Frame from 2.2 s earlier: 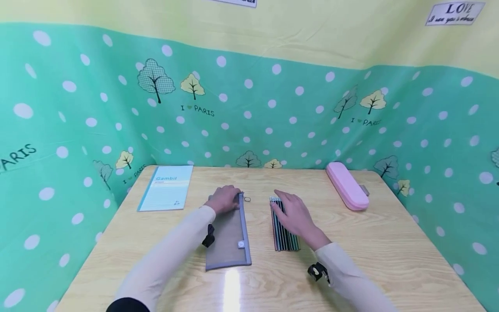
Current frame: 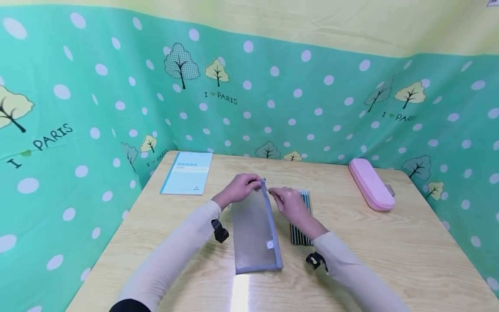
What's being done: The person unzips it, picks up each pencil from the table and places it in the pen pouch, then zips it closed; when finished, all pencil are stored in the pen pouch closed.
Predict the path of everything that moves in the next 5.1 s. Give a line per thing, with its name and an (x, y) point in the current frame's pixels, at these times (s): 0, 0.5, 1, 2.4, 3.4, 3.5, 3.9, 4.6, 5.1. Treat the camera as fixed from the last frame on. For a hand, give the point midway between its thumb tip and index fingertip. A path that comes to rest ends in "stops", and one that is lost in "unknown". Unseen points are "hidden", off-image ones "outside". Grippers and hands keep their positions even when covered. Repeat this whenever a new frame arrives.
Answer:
gray mesh zipper pen pouch: (254, 228) (253, 220) (248, 219) (253, 208) (259, 200) (259, 200) (259, 200) (257, 205) (255, 207)
left hand: (258, 184) (243, 177) (235, 178) (228, 172) (247, 192) (249, 197) (251, 202) stops
right hand: (267, 194) (268, 207) (275, 221) (288, 225) (282, 224) (281, 224) (279, 226) (312, 212) (311, 214)

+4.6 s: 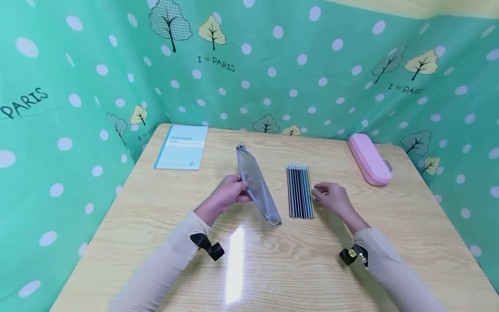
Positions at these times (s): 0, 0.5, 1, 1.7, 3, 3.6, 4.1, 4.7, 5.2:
yellow pencil: (311, 192) (309, 193) (309, 195) (309, 185) (296, 185) (283, 191) (270, 195) (263, 192) (257, 190)
right hand: (312, 190) (310, 192) (312, 193) (312, 179) (295, 178) (281, 185) (268, 189) (260, 186) (254, 183)

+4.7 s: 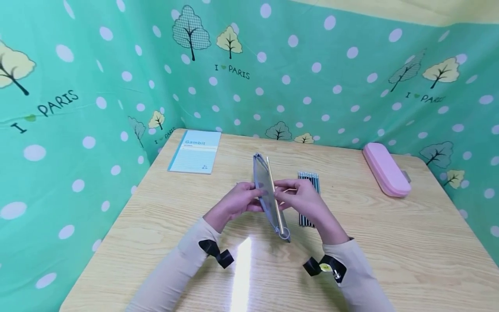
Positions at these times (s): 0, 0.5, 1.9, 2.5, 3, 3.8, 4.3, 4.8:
yellow pencil: (274, 194) (270, 192) (269, 190) (267, 184) stops
right hand: (272, 190) (265, 187) (265, 185) (304, 169) (329, 173) (322, 187) (318, 191) (318, 192)

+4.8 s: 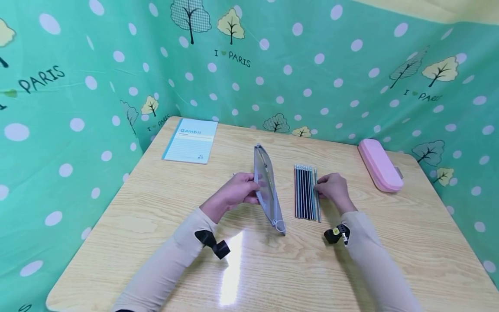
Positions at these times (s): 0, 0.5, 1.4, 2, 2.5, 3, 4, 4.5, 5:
green pencil: (317, 195) (320, 196) (310, 191) (290, 187) (278, 183) (269, 179) (266, 184) stops
right hand: (315, 186) (316, 186) (307, 179) (287, 174) (275, 169) (267, 163) (275, 162) (304, 170) (314, 176)

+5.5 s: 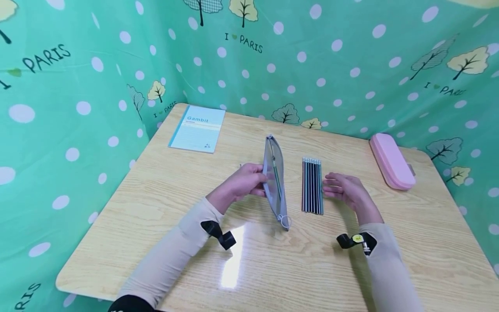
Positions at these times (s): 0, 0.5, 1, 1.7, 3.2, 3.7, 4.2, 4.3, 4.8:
light teal pencil: (322, 187) (322, 187) (322, 187) (325, 192) (327, 184) (329, 180) (322, 181) stops
right hand: (327, 175) (323, 175) (320, 180) (321, 183) (327, 173) (327, 168) (320, 168) stops

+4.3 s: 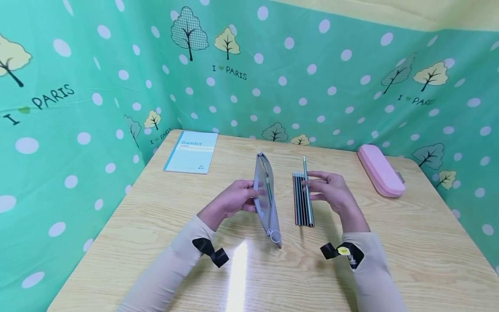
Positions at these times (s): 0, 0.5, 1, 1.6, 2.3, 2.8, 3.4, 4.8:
light teal pencil: (308, 190) (307, 188) (296, 192) (286, 195) (279, 195) (276, 193) (275, 190) (270, 196)
right hand: (305, 178) (304, 176) (294, 179) (284, 181) (278, 181) (276, 178) (276, 175) (304, 167)

